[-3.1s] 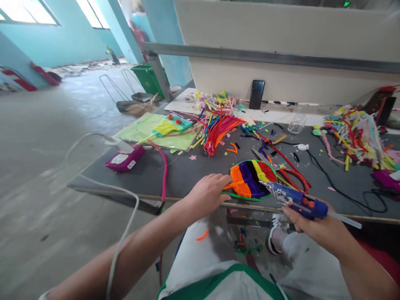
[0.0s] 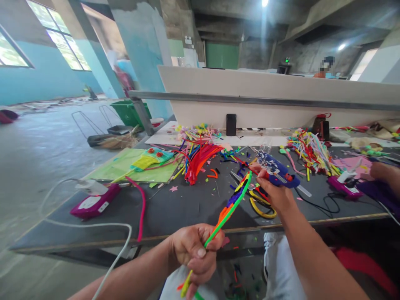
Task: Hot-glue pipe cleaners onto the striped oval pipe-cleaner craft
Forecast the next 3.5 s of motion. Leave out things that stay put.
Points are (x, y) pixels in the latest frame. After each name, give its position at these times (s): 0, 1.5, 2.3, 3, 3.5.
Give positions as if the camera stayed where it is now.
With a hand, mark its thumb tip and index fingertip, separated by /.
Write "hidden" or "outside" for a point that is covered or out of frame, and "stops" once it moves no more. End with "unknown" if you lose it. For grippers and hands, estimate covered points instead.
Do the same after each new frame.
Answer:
striped oval pipe-cleaner craft: (234, 203) (228, 186) stops
blue hot glue gun: (277, 172) (259, 168) stops
left hand: (202, 253)/(207, 248) (214, 187)/(218, 175) (207, 192)/(219, 180) (207, 186)/(217, 183) (210, 188)/(218, 182)
right hand: (257, 177)/(260, 179) (247, 174)/(248, 174) stops

